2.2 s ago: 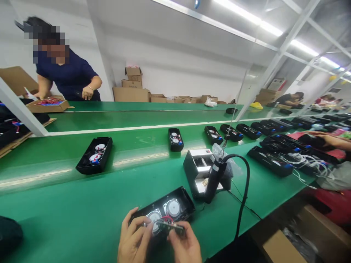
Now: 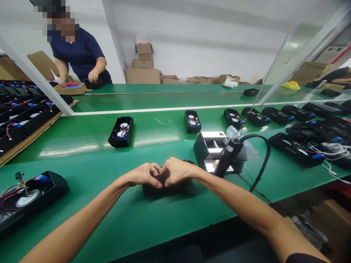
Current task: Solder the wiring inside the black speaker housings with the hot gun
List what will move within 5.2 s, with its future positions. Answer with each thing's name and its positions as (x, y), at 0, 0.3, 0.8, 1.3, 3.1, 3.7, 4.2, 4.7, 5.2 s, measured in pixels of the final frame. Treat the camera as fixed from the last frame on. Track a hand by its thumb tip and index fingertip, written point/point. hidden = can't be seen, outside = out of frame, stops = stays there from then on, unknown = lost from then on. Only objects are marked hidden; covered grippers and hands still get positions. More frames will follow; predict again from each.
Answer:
black corded electric screwdriver: (228, 157) (228, 157) (227, 157) (278, 161) hidden (243, 166) (223, 167) (271, 141) (251, 150)
black speaker housing: (167, 180) (168, 180) (171, 187) (169, 189) (169, 188) (166, 188) stops
left hand: (160, 188)/(158, 180) (162, 186)/(155, 181) (154, 199)/(158, 200) (154, 199)/(159, 200) (157, 199)/(159, 199) (176, 195)/(175, 196) (177, 195)/(176, 195) (173, 197)/(175, 195) (176, 196)/(174, 194)
right hand: (166, 188)/(164, 183) (166, 186)/(164, 181) (222, 164)/(232, 158) (244, 155)/(254, 152) unknown

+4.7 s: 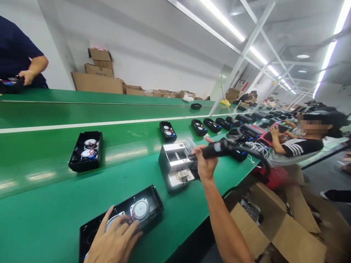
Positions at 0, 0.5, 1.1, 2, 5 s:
black corded electric screwdriver: (214, 150) (203, 159) (180, 182) (163, 215) hidden
black speaker housing: (122, 222) (124, 221) (126, 221) (123, 223) (72, 154)
left hand: (136, 230)/(139, 225) (139, 227)/(138, 224) (143, 225)/(139, 227) (139, 225)/(139, 231) unknown
right hand: (199, 145)/(207, 140) (186, 162)/(192, 158) (158, 189)/(163, 179) (132, 224)/(141, 218) unknown

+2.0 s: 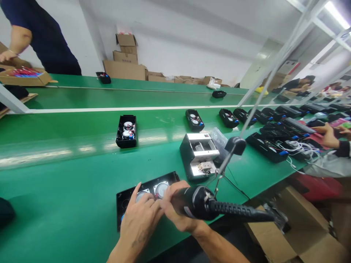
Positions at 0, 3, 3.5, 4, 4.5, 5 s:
black corded electric screwdriver: (189, 202) hidden (219, 163) stops
black speaker housing: (148, 198) (107, 134) stops
black speaker housing: hidden hidden (150, 196) (157, 196) (153, 199) (157, 199)
black speaker housing: (4, 213) hidden (146, 169) (150, 166) stops

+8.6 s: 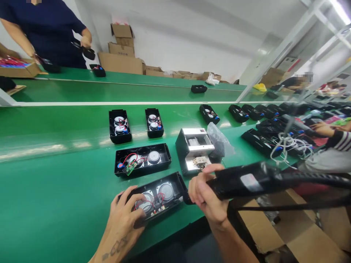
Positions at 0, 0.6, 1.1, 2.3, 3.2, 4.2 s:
black corded electric screwdriver: (236, 183) (207, 187) (202, 196) (187, 193) (233, 162) hidden
left hand: (138, 216)/(143, 218) (140, 216)/(144, 218) (137, 216)/(142, 217) (149, 215)/(153, 211) (144, 212)/(145, 215) (148, 213)/(155, 210)
right hand: (202, 178)/(208, 172) (177, 190)/(184, 185) (175, 196)/(183, 189) (150, 206)/(158, 193) (214, 157)/(220, 154) unknown

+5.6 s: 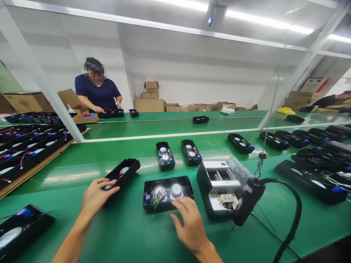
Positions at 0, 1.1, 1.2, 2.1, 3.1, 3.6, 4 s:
black corded electric screwdriver: (248, 202) (248, 202) (248, 202) (248, 202) (248, 202) (239, 191) (287, 201)
black speaker housing: (168, 194) (179, 222) (179, 223) (177, 220) (178, 222) (181, 236) (180, 235)
right hand: (179, 213)/(174, 206) (180, 233)/(179, 240) (181, 237)/(179, 244) (174, 234)/(171, 228) (172, 237)/(174, 232) (230, 195)/(236, 192) (249, 189)/(259, 188)

